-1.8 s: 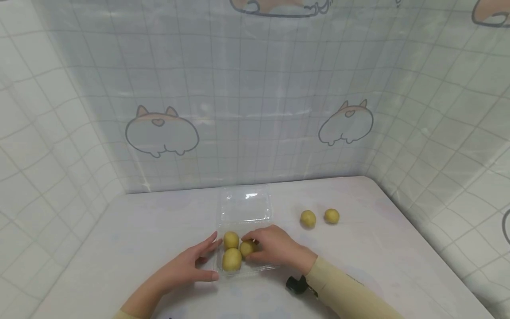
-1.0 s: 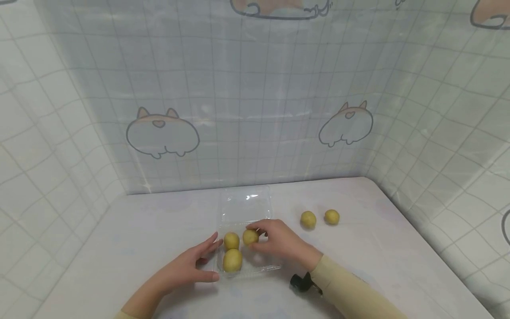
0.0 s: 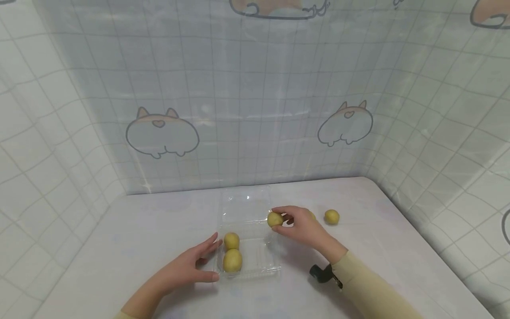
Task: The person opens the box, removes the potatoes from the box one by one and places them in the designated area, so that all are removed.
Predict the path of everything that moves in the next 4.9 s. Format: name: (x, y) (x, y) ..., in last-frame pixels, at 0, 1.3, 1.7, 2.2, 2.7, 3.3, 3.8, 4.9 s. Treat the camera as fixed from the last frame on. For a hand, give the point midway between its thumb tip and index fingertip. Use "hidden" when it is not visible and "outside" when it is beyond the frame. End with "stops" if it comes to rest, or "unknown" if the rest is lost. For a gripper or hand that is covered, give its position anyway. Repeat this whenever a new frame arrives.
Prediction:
small yellow potato: (275, 219) (315, 211) (322, 210) (336, 207) (347, 208) (356, 213) stops
right hand: (266, 222) (306, 213) (315, 212) (329, 208) (341, 207) (349, 212) stops

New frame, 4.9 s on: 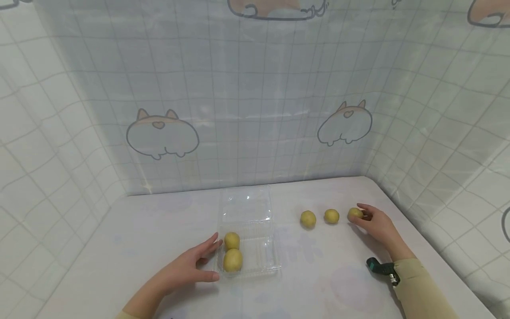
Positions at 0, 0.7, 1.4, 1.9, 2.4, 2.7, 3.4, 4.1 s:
right hand: (349, 213) (350, 201) (315, 200) (299, 205) (279, 210) (266, 216) (249, 230) (233, 241)

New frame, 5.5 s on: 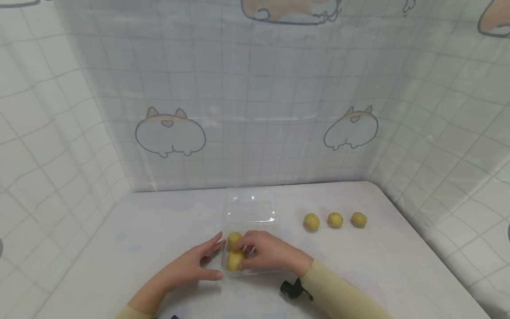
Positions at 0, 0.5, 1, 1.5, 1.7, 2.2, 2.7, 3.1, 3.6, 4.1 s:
large yellow potato: (235, 261) (235, 261) (236, 260) (236, 260) (235, 260) (238, 259) (239, 257) (241, 254) (245, 244) (257, 239)
right hand: (228, 263) (228, 264) (228, 264) (227, 264) (226, 264) (228, 263) (230, 260) (233, 257) (239, 246) (250, 241)

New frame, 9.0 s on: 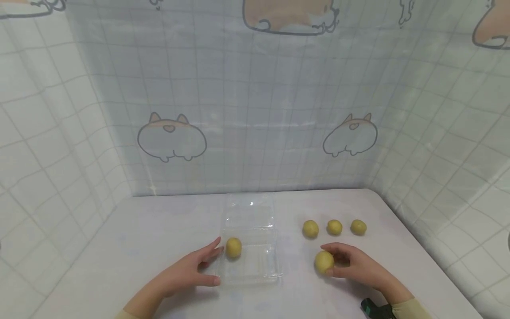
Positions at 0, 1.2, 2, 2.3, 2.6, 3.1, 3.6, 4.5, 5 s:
right hand: (319, 262) (327, 242) (287, 222) (275, 223) (265, 227) (253, 230) (242, 235) (229, 247) (225, 253)

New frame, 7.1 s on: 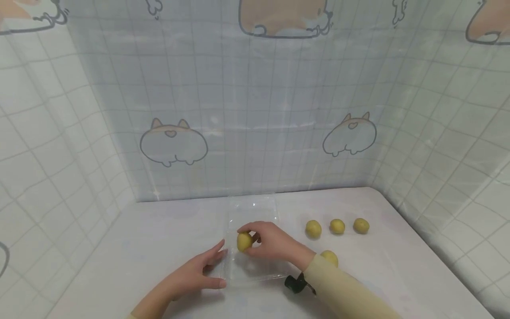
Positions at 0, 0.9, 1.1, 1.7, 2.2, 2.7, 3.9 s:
medium yellow potato: (245, 242) (280, 225) (286, 226) (305, 225) (315, 227) (330, 231) (351, 242)
right hand: (235, 244) (272, 227) (278, 227) (297, 227) (307, 230) (323, 232) (343, 242)

